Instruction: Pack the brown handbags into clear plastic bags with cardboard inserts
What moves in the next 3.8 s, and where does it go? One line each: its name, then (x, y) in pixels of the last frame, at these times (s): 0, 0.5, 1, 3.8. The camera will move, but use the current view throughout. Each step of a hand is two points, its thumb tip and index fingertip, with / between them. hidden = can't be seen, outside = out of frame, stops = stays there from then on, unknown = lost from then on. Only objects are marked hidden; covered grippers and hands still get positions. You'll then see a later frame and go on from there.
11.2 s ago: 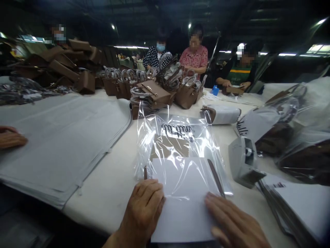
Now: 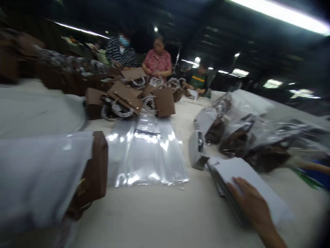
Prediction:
brown handbag with white wrap: hidden (54, 190) (52, 181) (52, 181)

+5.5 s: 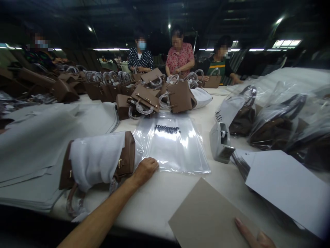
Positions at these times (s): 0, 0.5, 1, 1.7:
left hand: (158, 166)/(158, 168) (162, 147)/(159, 150) (179, 153)/(175, 151) (177, 161)/(164, 160)

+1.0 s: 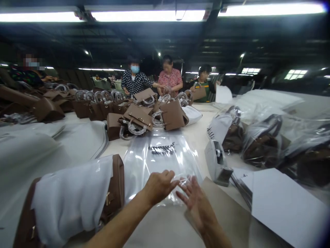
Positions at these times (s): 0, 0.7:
left hand: (178, 182)/(173, 179) (177, 194)/(161, 193)

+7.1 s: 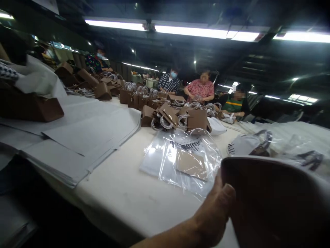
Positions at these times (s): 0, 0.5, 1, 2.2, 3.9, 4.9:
brown handbag with white wrap: (273, 203) (212, 217) (200, 206) (190, 203) stops
white cardboard sheet: hidden (289, 221) (289, 221) (311, 236) (315, 234) (301, 246)
left hand: (215, 179)/(224, 167) (176, 183)/(182, 181) (172, 167)/(171, 159) (173, 168)/(171, 165) (263, 240)/(262, 224) (271, 232)/(287, 228)

